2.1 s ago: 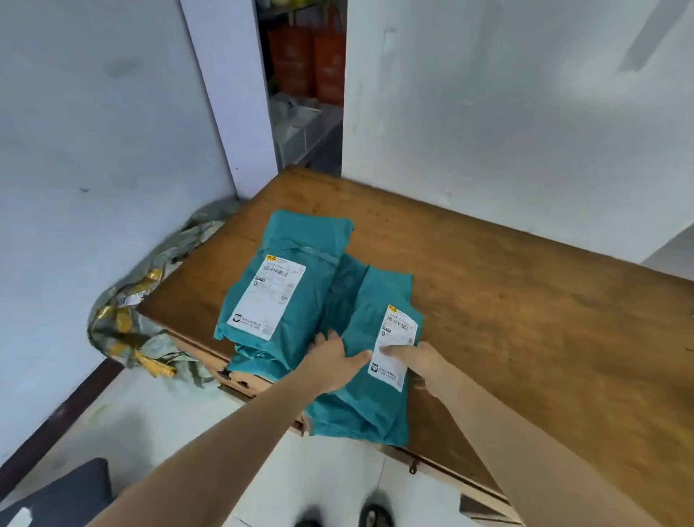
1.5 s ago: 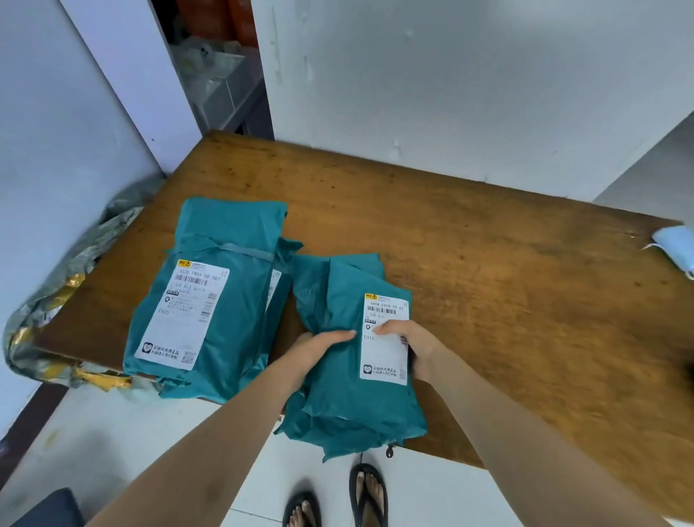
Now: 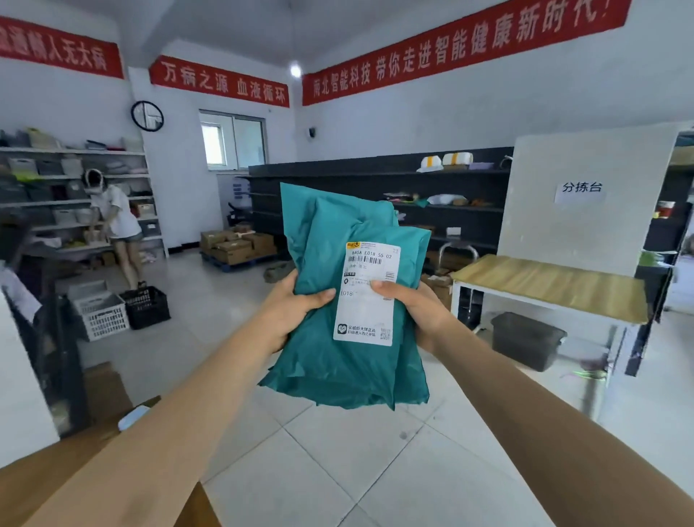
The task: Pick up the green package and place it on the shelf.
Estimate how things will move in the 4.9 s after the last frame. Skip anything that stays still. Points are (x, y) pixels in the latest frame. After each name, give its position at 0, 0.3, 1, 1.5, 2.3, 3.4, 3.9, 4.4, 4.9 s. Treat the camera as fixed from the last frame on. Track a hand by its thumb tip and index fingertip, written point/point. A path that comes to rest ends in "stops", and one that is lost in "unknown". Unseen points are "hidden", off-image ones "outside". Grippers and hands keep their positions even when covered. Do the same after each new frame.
stack of green packages with small top parcel: (347, 299) (366, 252) (309, 229) (194, 223) (80, 229) outside (35, 222) hidden hidden
left hand: (338, 291)/(327, 266) (367, 244)/(355, 229) (314, 216)/(299, 214) (199, 216)/(188, 212) (72, 222)/(60, 222) outside (48, 231)/(40, 230) (222, 248)/(223, 249) (302, 285)/(302, 290)
right hand: (372, 286)/(369, 275) (385, 236)/(384, 229) (323, 212)/(317, 211) (207, 212)/(201, 208) (76, 214)/(68, 215) outside (40, 225)/(41, 226) (178, 257)/(168, 259) (260, 289)/(259, 290)

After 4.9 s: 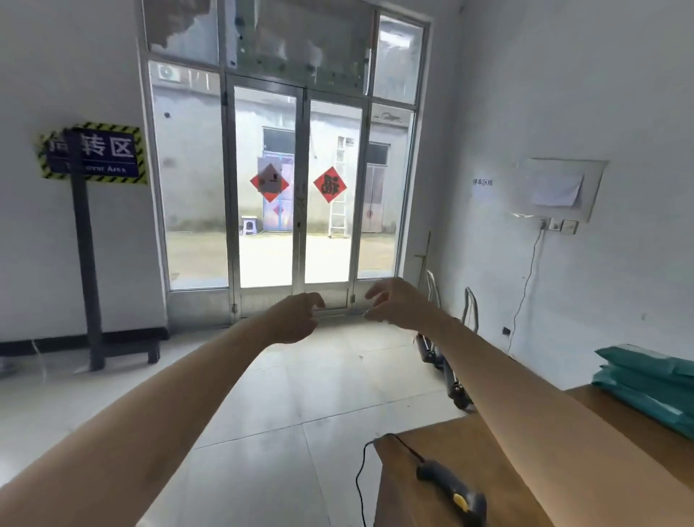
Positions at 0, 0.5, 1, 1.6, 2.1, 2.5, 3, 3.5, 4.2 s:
stack of green packages with long top parcel: (653, 384) (653, 384) (653, 384) (653, 384) (653, 384) (658, 385) (674, 389) (627, 303) (390, 246)
left hand: (315, 315)/(323, 305) (294, 248)/(294, 246) (386, 246)/(391, 241) (519, 274)/(531, 270) (632, 333)/(646, 337) (660, 353)/(659, 373) (681, 364)/(680, 377) (621, 294)/(615, 301) (399, 245)/(388, 249)
right hand: (365, 317)/(368, 301) (329, 259)/(332, 251) (413, 255)/(420, 250) (539, 286)/(554, 285) (633, 339)/(653, 370) (659, 363)/(669, 399) (674, 370)/(675, 383) (607, 288)/(618, 307) (399, 240)/(387, 253)

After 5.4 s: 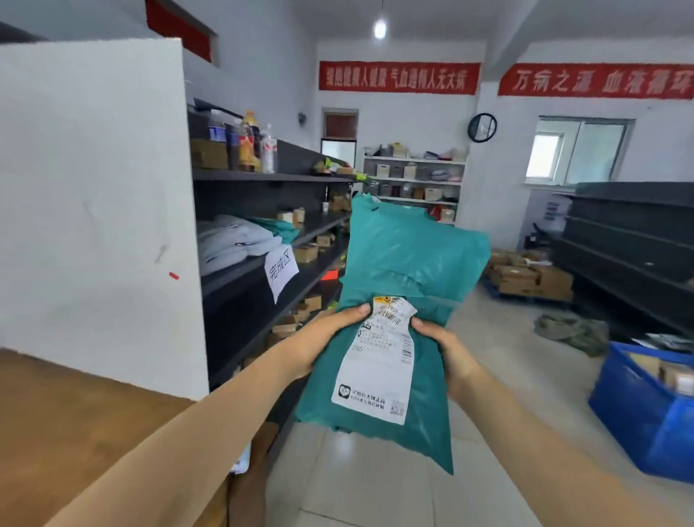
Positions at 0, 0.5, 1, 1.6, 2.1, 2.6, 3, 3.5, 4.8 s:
stack of green packages with long top parcel: (393, 326) (400, 263) (415, 240) (355, 221) (313, 206) (288, 207) (300, 202) (318, 206) hidden
left hand: (371, 315)/(382, 317) (390, 253)/(394, 260) (406, 236)/(409, 241) (349, 217)/(351, 221) (304, 199)/(308, 201) (272, 205)/(268, 208) (281, 198)/(278, 201) (283, 233)/(275, 231) unknown
right hand: (409, 341)/(382, 326) (409, 259)/(396, 261) (421, 236)/(409, 240) (355, 220)/(354, 221) (307, 203)/(308, 203) (283, 211)/(277, 211) (290, 199)/(288, 203) (293, 232)/(288, 230) unknown

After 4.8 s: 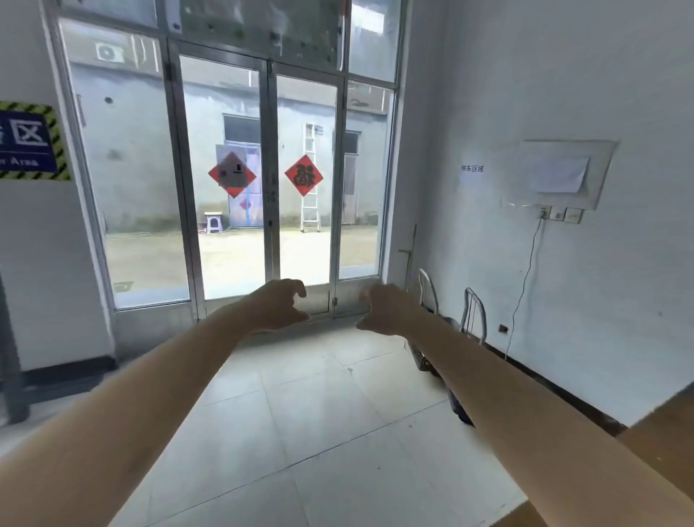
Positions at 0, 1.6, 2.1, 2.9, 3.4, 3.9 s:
left hand: (311, 317)/(305, 297) (619, 323)/(651, 328) unknown
right hand: (362, 323)/(361, 305) (612, 342)/(649, 357) (639, 526)/outside outside outside outside

